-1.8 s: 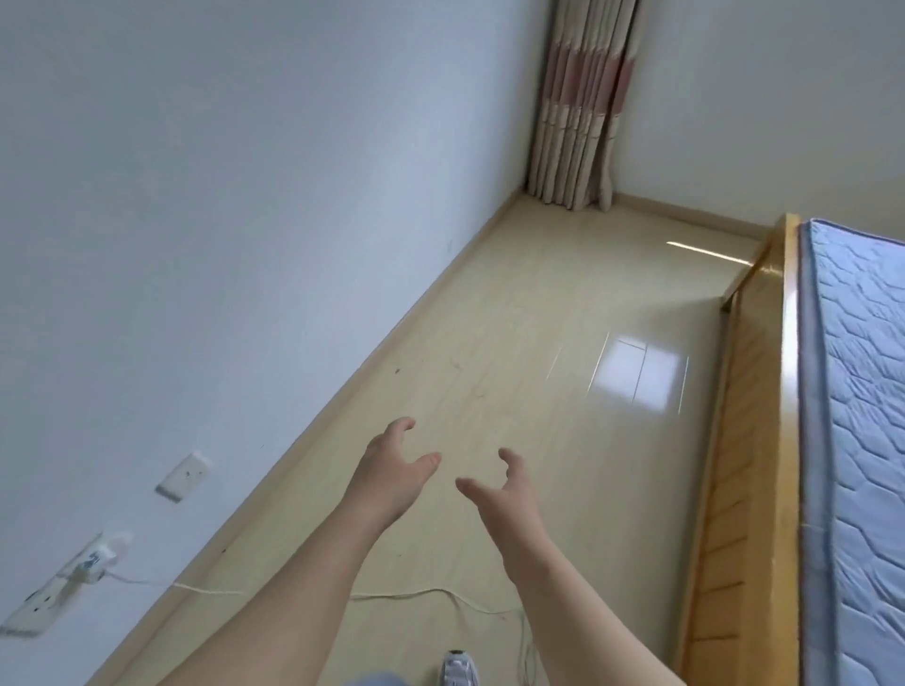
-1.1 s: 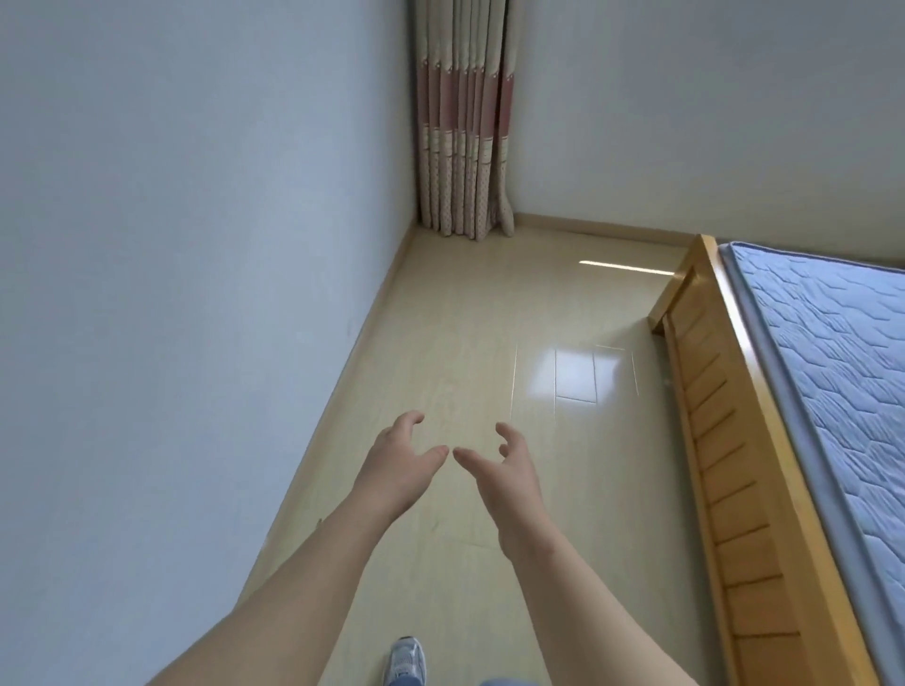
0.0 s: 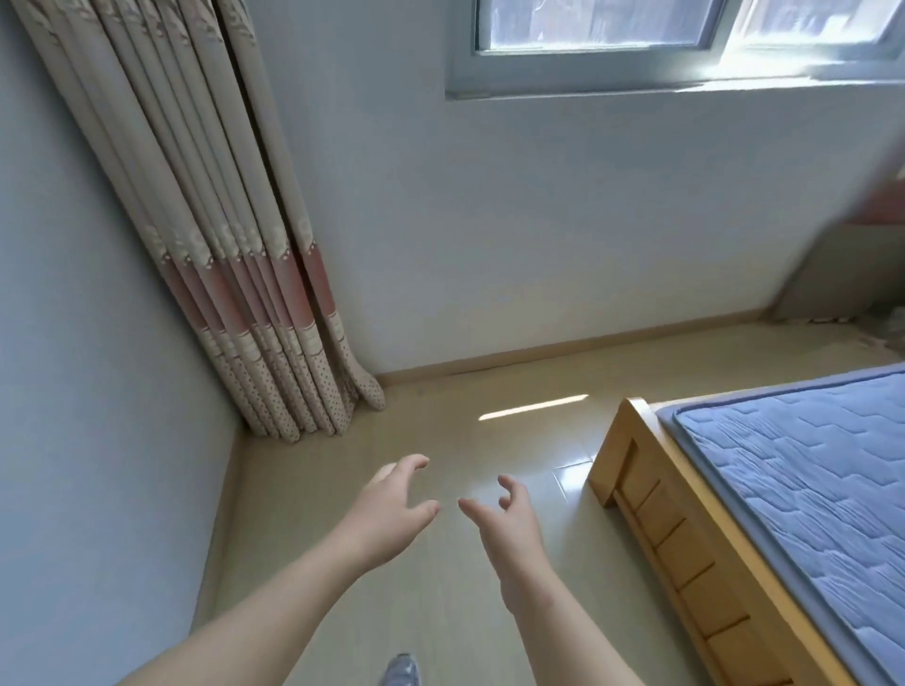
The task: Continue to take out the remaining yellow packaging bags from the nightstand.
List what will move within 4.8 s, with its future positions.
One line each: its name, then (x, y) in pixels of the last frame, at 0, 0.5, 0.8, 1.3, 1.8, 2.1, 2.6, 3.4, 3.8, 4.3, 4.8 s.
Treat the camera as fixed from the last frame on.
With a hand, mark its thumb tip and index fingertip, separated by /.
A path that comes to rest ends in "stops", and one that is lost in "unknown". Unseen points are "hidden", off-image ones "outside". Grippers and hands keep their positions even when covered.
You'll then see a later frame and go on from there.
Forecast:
left hand: (436, 495)/(428, 452) (473, 273)/(475, 257) (520, 188)/(521, 175) (590, 148)/(590, 142) (673, 147)/(677, 145) (745, 150)/(749, 149) (831, 163)/(834, 164) outside outside outside outside
right hand: (462, 496)/(495, 467) (487, 281)/(514, 283) (533, 198)/(556, 201) (600, 154)/(622, 159) (678, 166)/(699, 174) (749, 166)/(770, 176) (836, 174)/(856, 185) outside outside outside outside

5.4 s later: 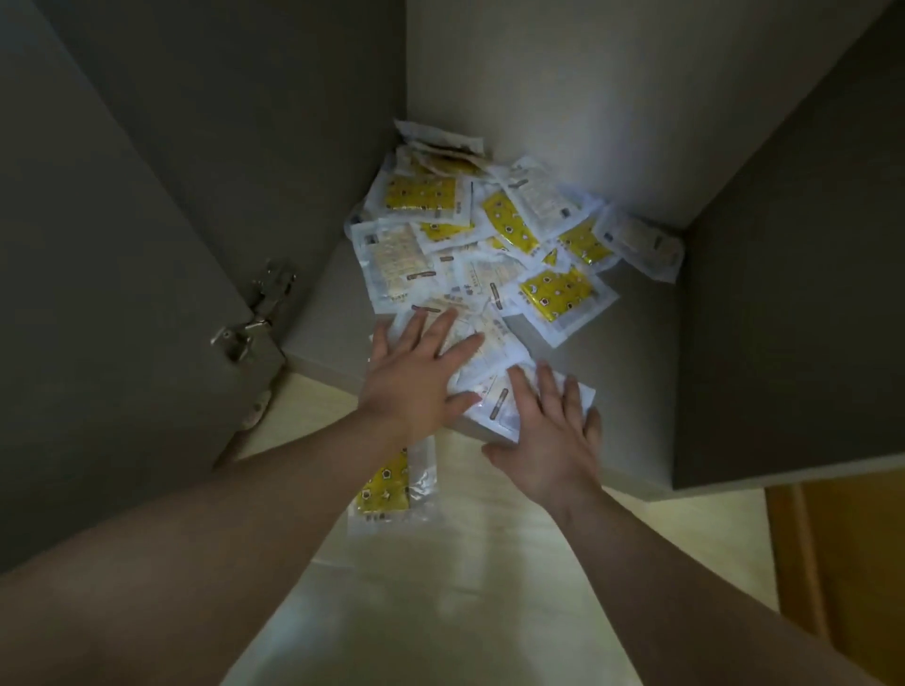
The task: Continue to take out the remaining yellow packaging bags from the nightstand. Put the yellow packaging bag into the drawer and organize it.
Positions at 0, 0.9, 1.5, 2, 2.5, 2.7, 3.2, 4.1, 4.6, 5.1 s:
bunch of yellow and white packets: (481, 373) (407, 450) (409, 480) (415, 480) (411, 477) (403, 490) (415, 530) hidden hidden hidden
left hand: (478, 389)/(477, 325) (351, 433)/(352, 423) (393, 475)/(344, 442) (399, 480)/(398, 474) (394, 473)/(403, 459) (382, 484)/(396, 467) (404, 537)/(421, 516) unknown
right hand: (485, 436)/(517, 355) (464, 443)/(457, 445) (428, 469)/(471, 445) (413, 488)/(447, 456) (424, 485)/(439, 453) (420, 482)/(435, 460) (441, 528)/(443, 504) unknown

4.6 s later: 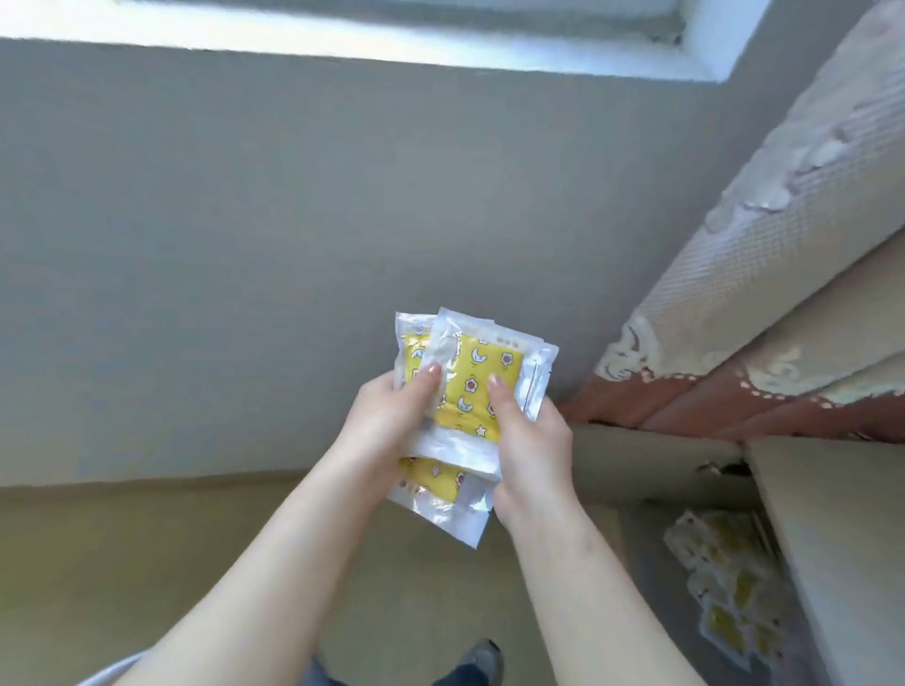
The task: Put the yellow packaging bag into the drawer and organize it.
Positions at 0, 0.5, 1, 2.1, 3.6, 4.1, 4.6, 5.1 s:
bunch of yellow and white packets: (467, 410) outside outside hidden hidden hidden hidden hidden
left hand: (439, 364)/(457, 380) outside outside unknown
right hand: (482, 378)/(482, 374) outside outside unknown

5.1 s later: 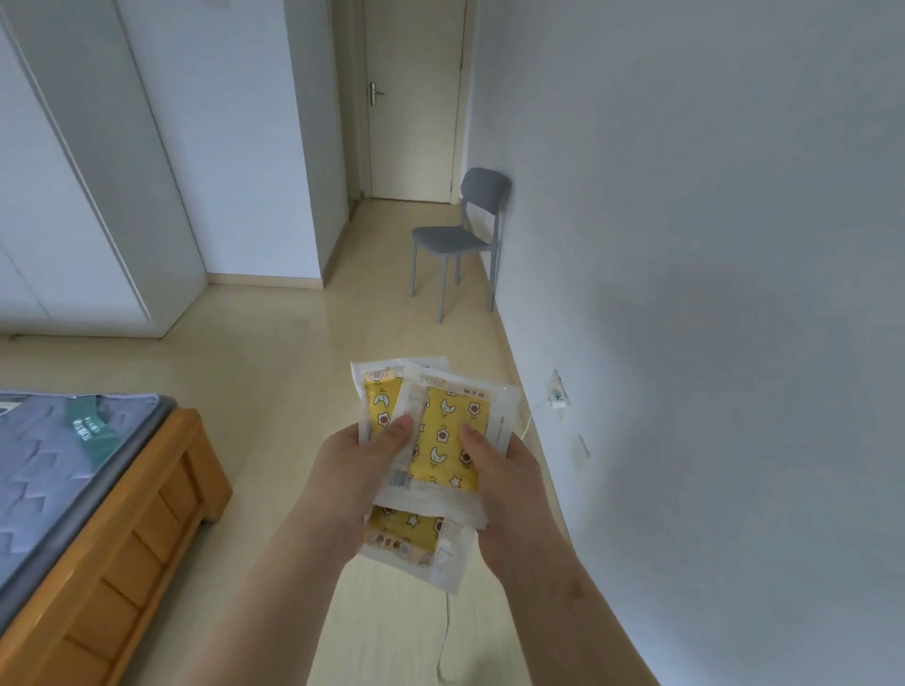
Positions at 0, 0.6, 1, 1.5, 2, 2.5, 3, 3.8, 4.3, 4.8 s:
bunch of yellow and white packets: (433, 460) (353, 262) (303, 202) (276, 169) (201, 151) (81, 133) outside outside outside outside
left hand: (412, 417)/(425, 427) (327, 238)/(343, 250) (278, 183)/(291, 194) (259, 157)/(268, 164) (179, 143)/(185, 145) (68, 126)/(63, 127) outside outside outside outside
right hand: (455, 425)/(449, 417) (358, 250)/(356, 245) (305, 191)/(303, 189) (279, 159)/(279, 158) (199, 144)/(196, 142) (76, 121)/(74, 124) outside outside outside outside

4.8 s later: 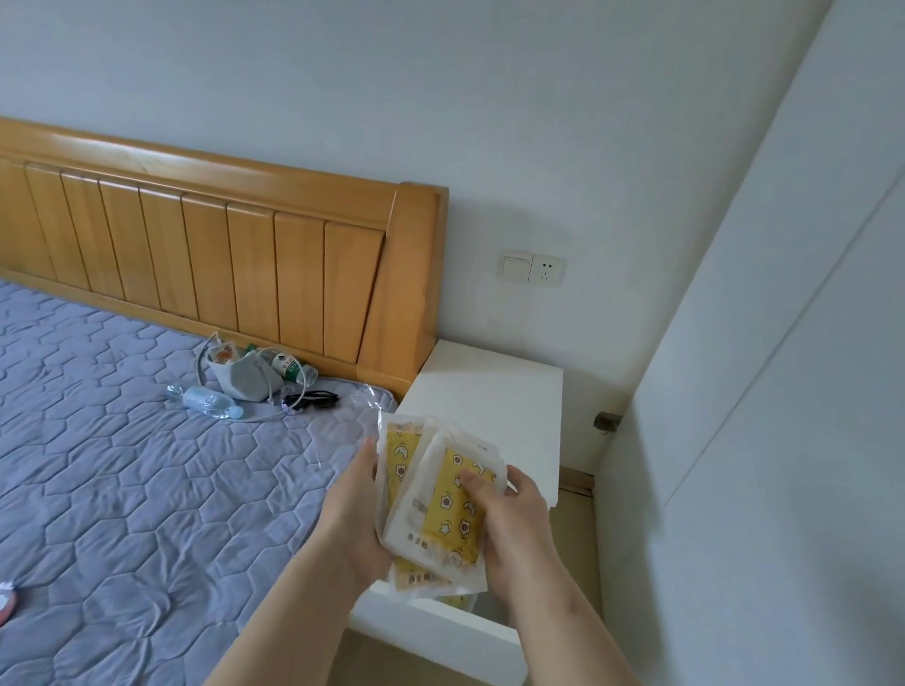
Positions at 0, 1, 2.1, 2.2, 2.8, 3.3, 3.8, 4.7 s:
bunch of yellow and white packets: (438, 506) (494, 483) (392, 509) (401, 515) (472, 574) (474, 586) (469, 606) (468, 608)
left hand: (375, 439)/(431, 450) (466, 447)/(470, 437) (380, 470)/(383, 477) (388, 477)/(389, 481) (461, 546)/(469, 531) (458, 565)/(473, 552) (462, 576)/(472, 573) (448, 574)/(460, 567)
right hand: (455, 474)/(475, 459) (503, 454)/(504, 455) (404, 498)/(408, 495) (411, 503)/(414, 501) (477, 569)/(482, 570) (484, 581)/(492, 574) (470, 599)/(472, 591) (479, 605)/(485, 599)

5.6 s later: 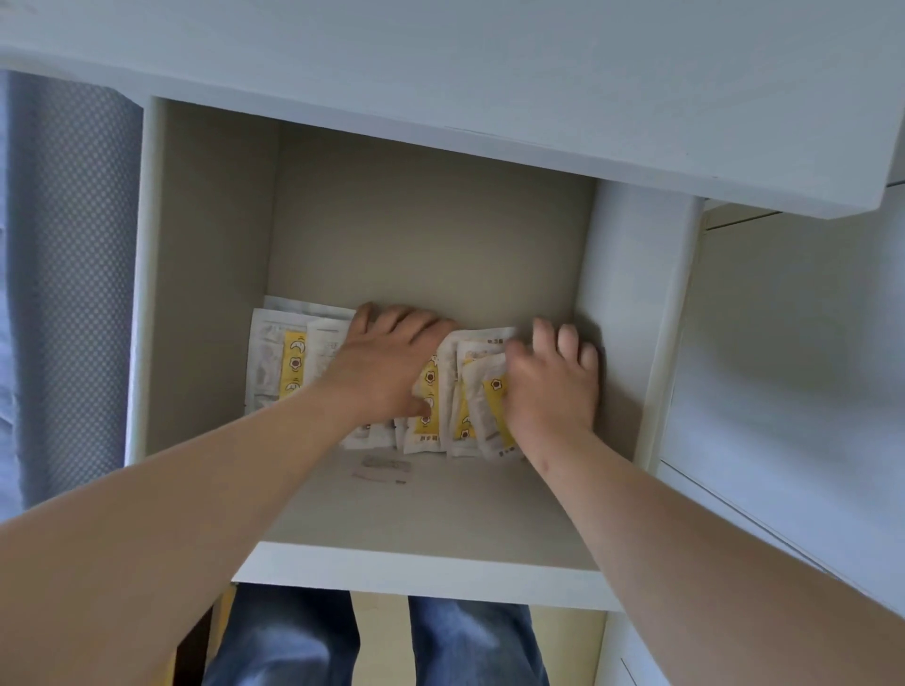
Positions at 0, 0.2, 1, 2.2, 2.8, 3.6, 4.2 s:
bunch of yellow and white packets: (470, 393) (467, 394) (453, 396) (446, 411) (436, 415) (482, 476) (482, 476)
left hand: (439, 402)/(455, 311) (423, 399)/(438, 312) (390, 354)/(406, 318) (375, 368)/(340, 335) (371, 372)/(349, 315) unknown
right hand: (517, 366)/(514, 339) (521, 380)/(520, 360) (457, 397)/(474, 330) (460, 404)/(459, 339) (448, 407)/(461, 337) outside unknown

